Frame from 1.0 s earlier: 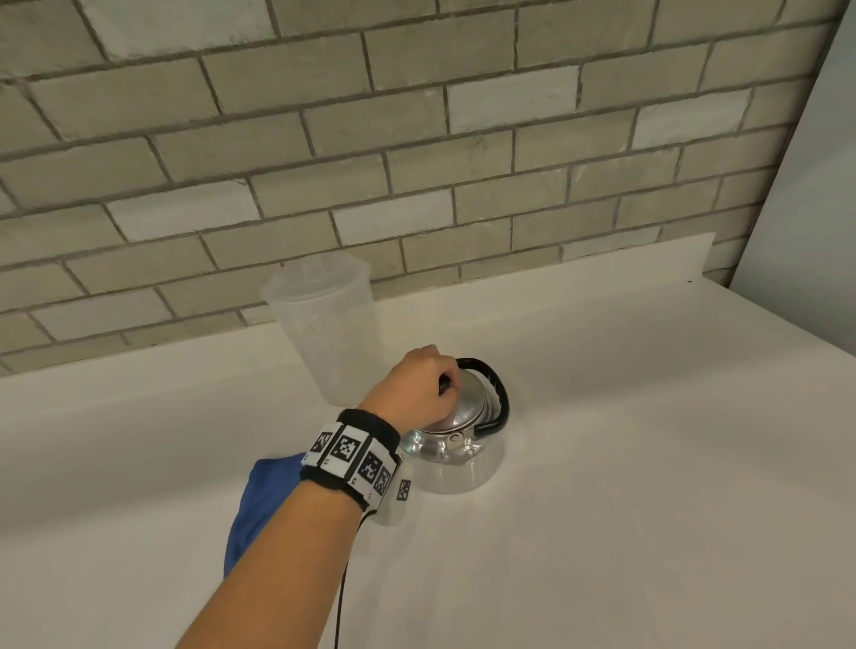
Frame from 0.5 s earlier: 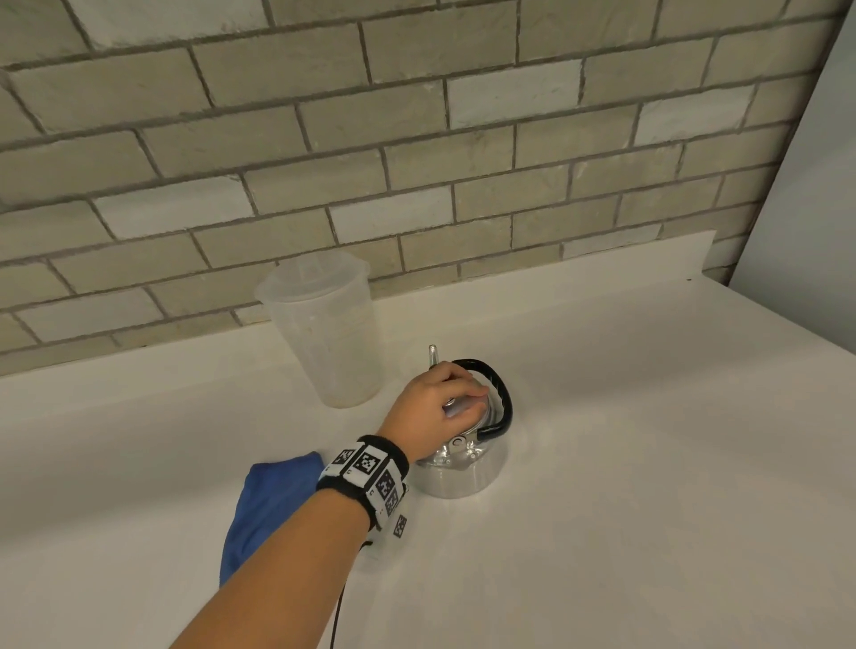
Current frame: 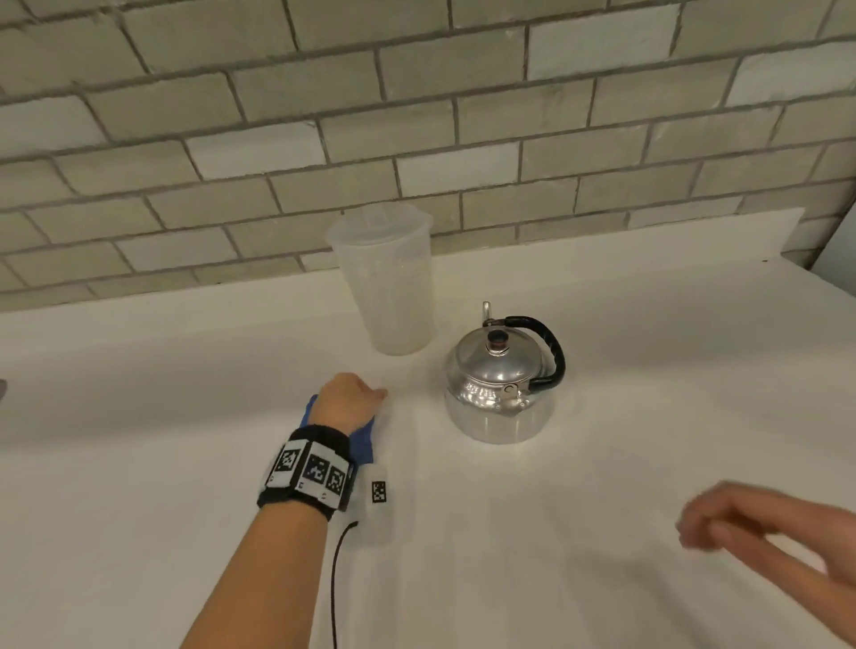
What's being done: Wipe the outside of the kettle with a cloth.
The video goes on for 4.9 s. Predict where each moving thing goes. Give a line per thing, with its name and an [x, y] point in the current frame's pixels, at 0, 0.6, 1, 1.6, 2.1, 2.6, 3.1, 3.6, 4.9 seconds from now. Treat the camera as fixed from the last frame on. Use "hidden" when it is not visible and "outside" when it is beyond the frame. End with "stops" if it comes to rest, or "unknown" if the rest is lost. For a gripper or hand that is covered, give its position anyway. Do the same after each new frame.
shiny metal kettle with black handle: [499, 392] [496, 394] [509, 392] [473, 393] [457, 385] [475, 385] [483, 396] [471, 399] [437, 369]
metal kettle lid with dark knob: [498, 353] [498, 353] [493, 356] [461, 367] [450, 362] [464, 359] [462, 365] [461, 358] hidden
blue cloth: [337, 440] [356, 448] [468, 404] [444, 409] [439, 402] [477, 417] [457, 419] [423, 441] [478, 458]

